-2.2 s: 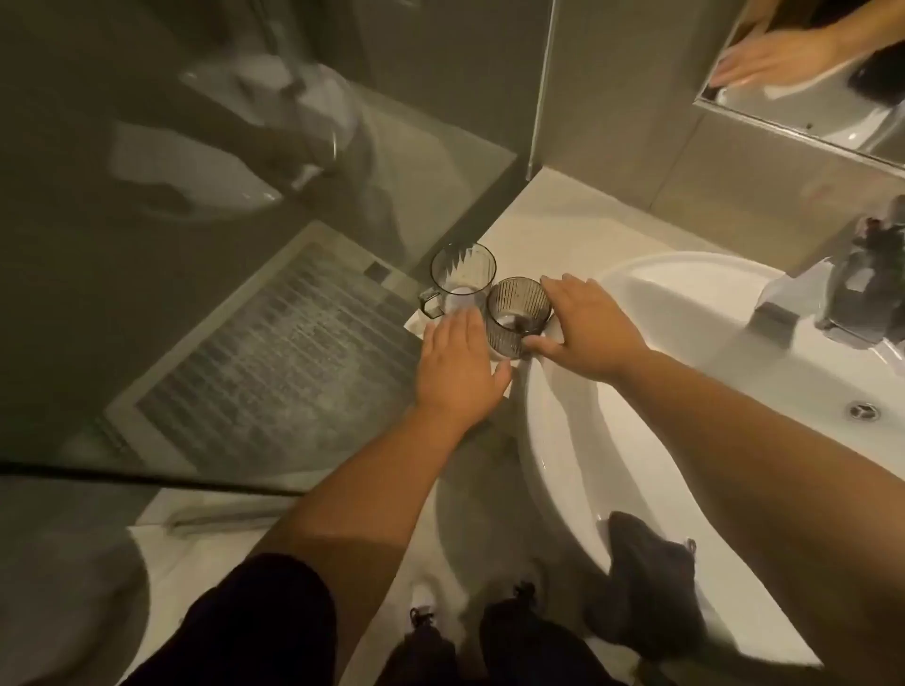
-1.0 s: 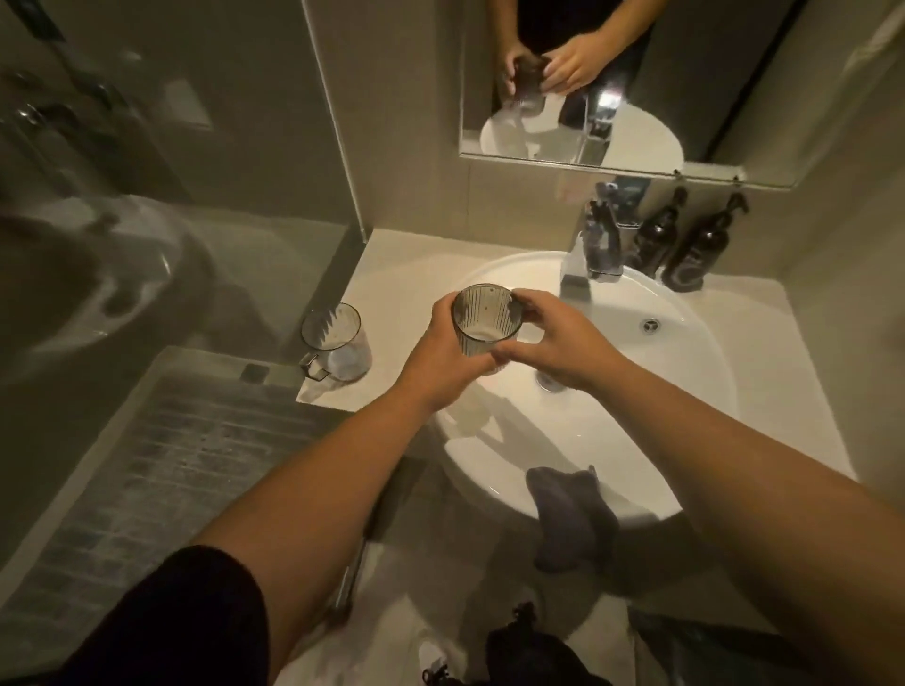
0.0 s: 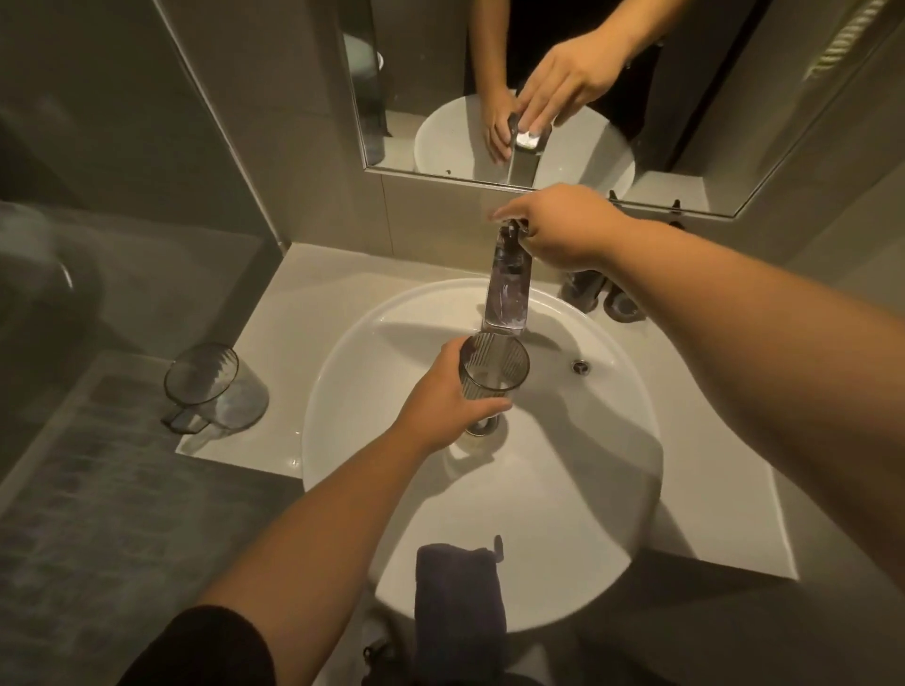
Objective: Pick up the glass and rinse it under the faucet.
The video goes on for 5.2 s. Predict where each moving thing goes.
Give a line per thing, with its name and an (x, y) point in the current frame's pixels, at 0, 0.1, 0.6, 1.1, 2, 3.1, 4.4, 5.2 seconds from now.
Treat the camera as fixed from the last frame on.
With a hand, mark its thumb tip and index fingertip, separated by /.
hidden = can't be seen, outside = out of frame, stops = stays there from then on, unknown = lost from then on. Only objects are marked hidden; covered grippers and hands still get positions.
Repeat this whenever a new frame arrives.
ribbed smoky glass tumbler: (492, 369) (491, 368) (501, 372) (490, 394) (483, 385) (493, 416) (355, 383) (299, 316)
left hand: (510, 404)/(476, 342) (508, 404)/(475, 341) (514, 409)/(488, 342) (500, 386)/(487, 366) (456, 343)/(479, 372) (481, 373)/(495, 424) (354, 383)/(356, 353) (294, 340)/(269, 284)
right hand: (528, 227)/(493, 210) (523, 229)/(490, 214) (526, 230)/(491, 210) (522, 246)/(516, 189) (498, 379)/(494, 376) (499, 366)/(499, 419) (358, 367)/(353, 361) (305, 339)/(308, 297)

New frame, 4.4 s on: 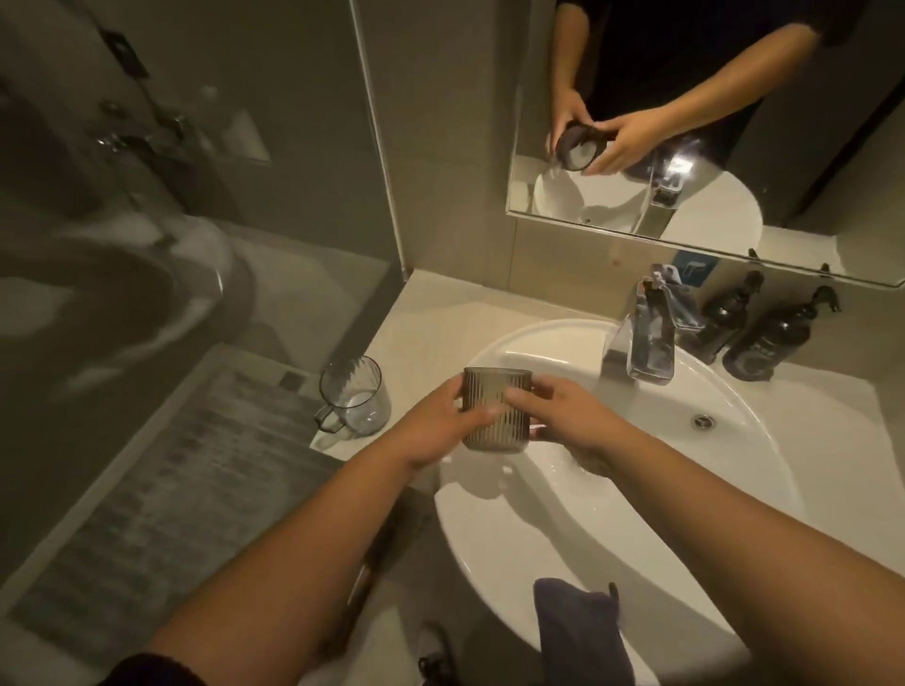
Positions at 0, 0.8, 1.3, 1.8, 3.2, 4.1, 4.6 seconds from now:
ribbed smoky glass tumbler: (496, 409) (432, 339) (435, 349) stops
clear glass mug with handle: (356, 396) (356, 396) (356, 396) (356, 396) (457, 369) (607, 414) (621, 416)
chrome faucet lever: (677, 297) (677, 297) (677, 297) (677, 297) (677, 297) (663, 288) (671, 276)
left hand: (502, 409)/(494, 381) (427, 361)/(408, 307) (425, 366)/(418, 325) (371, 394)/(328, 348) (425, 376)/(427, 404) (570, 409)/(575, 433) (583, 409)/(586, 435)
right hand: (504, 395)/(496, 388) (438, 361)/(442, 322) (445, 368)/(449, 337) (391, 391)/(397, 340) (457, 401)/(474, 349) (674, 295)/(646, 266) (667, 294)/(653, 249)

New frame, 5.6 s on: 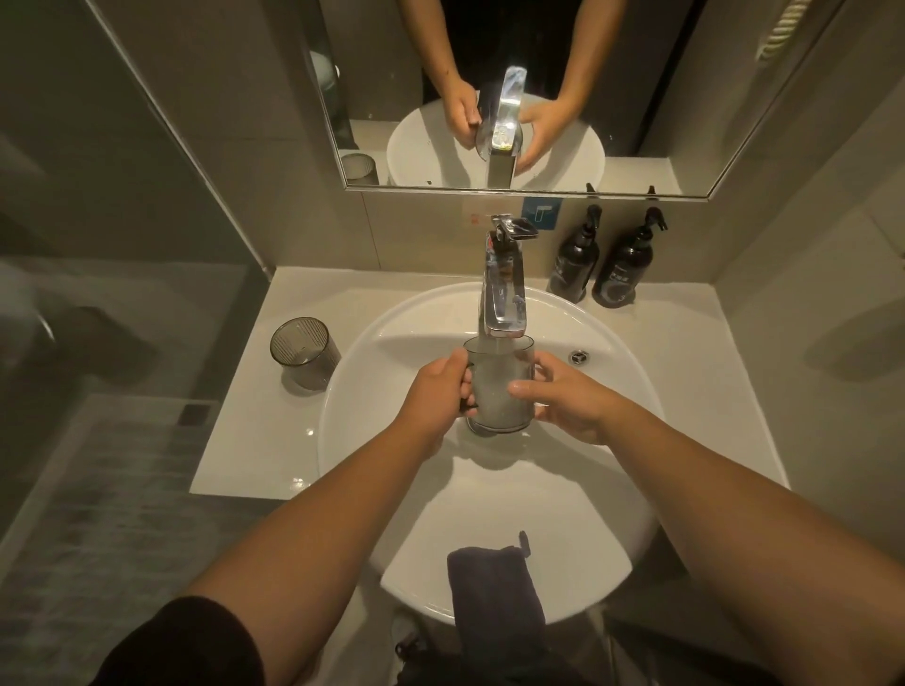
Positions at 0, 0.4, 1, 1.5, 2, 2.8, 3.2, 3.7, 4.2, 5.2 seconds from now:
clear glass mug with handle: (501, 382) (496, 381) (484, 370) (485, 381) (496, 398) (469, 427) (454, 445) (405, 427) (243, 425) (247, 426)
chrome faucet lever: (513, 226) (513, 226) (513, 226) (513, 226) (513, 226) (513, 226) (505, 243) (513, 251) stops
left hand: (463, 355)/(467, 383) (462, 360)/(464, 357) (469, 344)/(476, 347) (456, 350)/(486, 371) (460, 353)/(492, 396) (472, 381)/(484, 420) (454, 401)/(459, 434) (394, 397)/(411, 397) (238, 445)/(236, 406) (245, 463)/(224, 402)
right hand: (506, 388)/(505, 359) (498, 368)/(492, 376) (510, 356)/(499, 336) (518, 357)/(502, 365) (510, 339)/(502, 386) (504, 387)/(500, 401) (517, 285)/(502, 235) (454, 378)/(461, 352) (270, 425)/(279, 387) (260, 440)/(289, 403)

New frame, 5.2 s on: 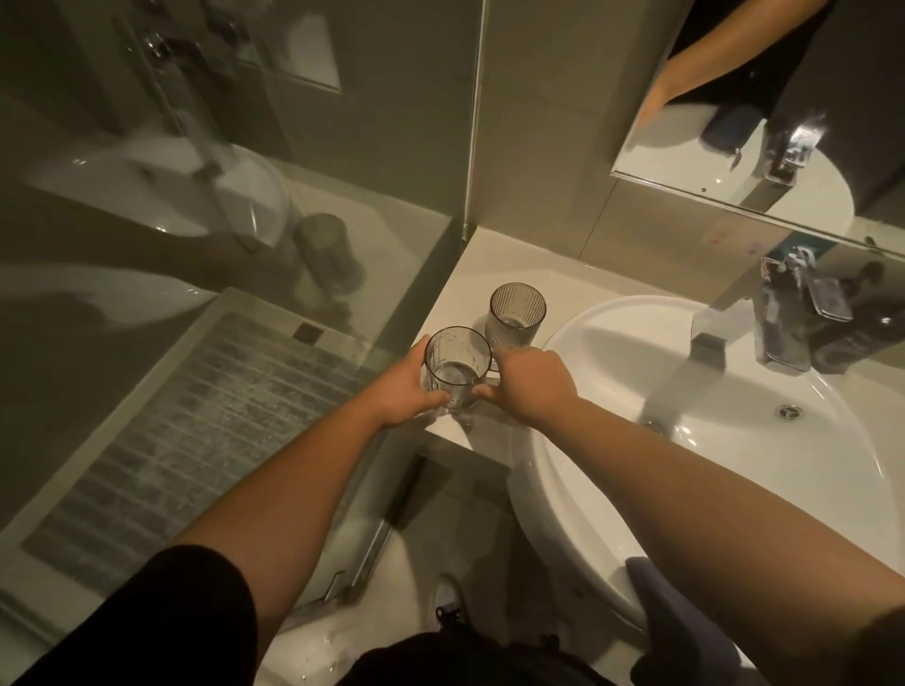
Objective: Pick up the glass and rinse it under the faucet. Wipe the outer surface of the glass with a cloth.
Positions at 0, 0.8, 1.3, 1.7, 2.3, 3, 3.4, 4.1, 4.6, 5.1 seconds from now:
clear glass mug with handle: (458, 368) (460, 374) (460, 374) (460, 374) (460, 374) (456, 372) (458, 361) (503, 323) (514, 357) (506, 329)
dark folded cloth: (679, 622) (679, 622) (658, 622) (649, 597) (683, 588) (477, 332) (453, 371) (527, 321) (521, 383) (524, 332)
left hand: (448, 400)/(435, 339) (583, 497)/(573, 424) (590, 529)/(573, 478) (582, 524)/(569, 479) (569, 558)/(556, 497) (454, 402)/(403, 341) (467, 404)/(441, 334) (427, 282)/(465, 290) (474, 298)/(494, 306) (445, 266)/(471, 263)
right hand: (470, 385)/(497, 360) (641, 480)/(665, 446) (663, 683)/(672, 617) (638, 682)/(666, 597) (725, 640)/(703, 611) (494, 360)/(486, 341) (461, 389)/(456, 375) (546, 348)/(518, 313) (514, 427)/(477, 377) (515, 354)/(474, 308)

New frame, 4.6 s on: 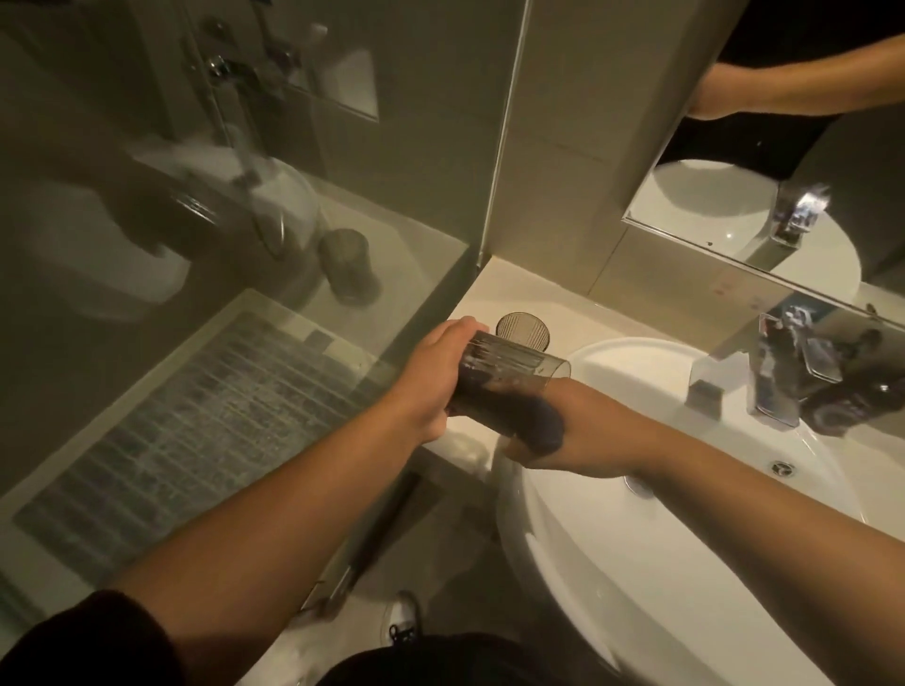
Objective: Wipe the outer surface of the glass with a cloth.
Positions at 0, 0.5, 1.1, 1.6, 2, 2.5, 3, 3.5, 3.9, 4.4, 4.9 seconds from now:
clear glass mug with handle: (511, 382) (505, 354) (534, 357) (538, 334) (542, 357) (546, 327) (550, 339) (550, 336) (554, 342) (559, 358) (563, 343)
dark folded cloth: (515, 407) (521, 358) (549, 385) (558, 353) (559, 386) (567, 356) (562, 355) (520, 328) (571, 353) (534, 343) (595, 343)
left hand: (479, 322)/(497, 331) (454, 289)/(479, 289) (497, 284)/(524, 298) (481, 266)/(524, 268) (496, 273)/(531, 286) (476, 225)/(538, 243) (491, 250)/(534, 259) (501, 222)/(555, 267) (498, 247)/(542, 262) (523, 263)/(562, 297) (508, 279)/(540, 273)
right hand: (503, 448)/(472, 396) (510, 377)/(476, 330) (534, 420)/(496, 376) (554, 391)/(526, 350) (535, 437)/(491, 361) (564, 395)/(514, 355) (547, 391)/(509, 326) (570, 413)/(522, 383) (548, 391)/(521, 326) (577, 433)/(559, 415) (625, 340)/(569, 305)

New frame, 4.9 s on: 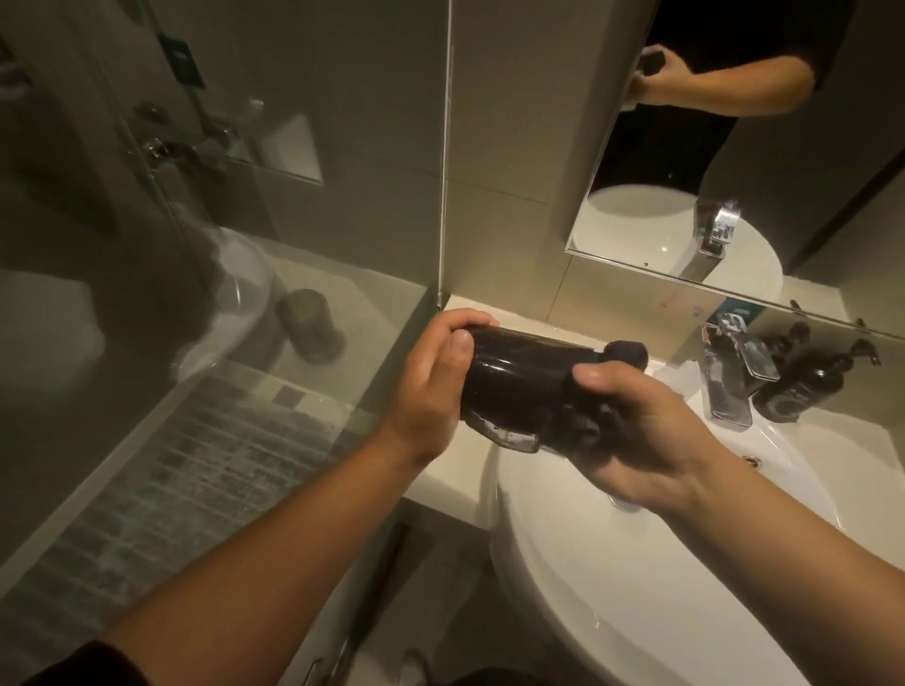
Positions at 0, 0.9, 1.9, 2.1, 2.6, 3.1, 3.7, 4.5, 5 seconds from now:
clear glass mug with handle: (525, 386) (513, 389) (540, 378) (531, 344) (561, 337) (538, 334) (557, 324) (565, 330) (570, 315)
dark folded cloth: (552, 389) (551, 355) (595, 345) (582, 353) (624, 335) (584, 359) (628, 352) (622, 337) (637, 328)
left hand: (464, 334)/(493, 324) (478, 322)/(539, 349) (529, 331)/(546, 337) (526, 304)/(564, 322) (547, 287)/(577, 319) (513, 290)/(564, 306) (543, 298)/(583, 314) (572, 267)/(615, 302) (554, 261)/(630, 288)
right hand: (575, 389)/(522, 356) (517, 430)/(534, 313) (565, 391)/(593, 287) (541, 402)/(567, 309) (616, 323)/(629, 255) (548, 421)/(573, 324) (589, 401)/(628, 302) (583, 394)/(617, 300) (608, 388)/(638, 280)

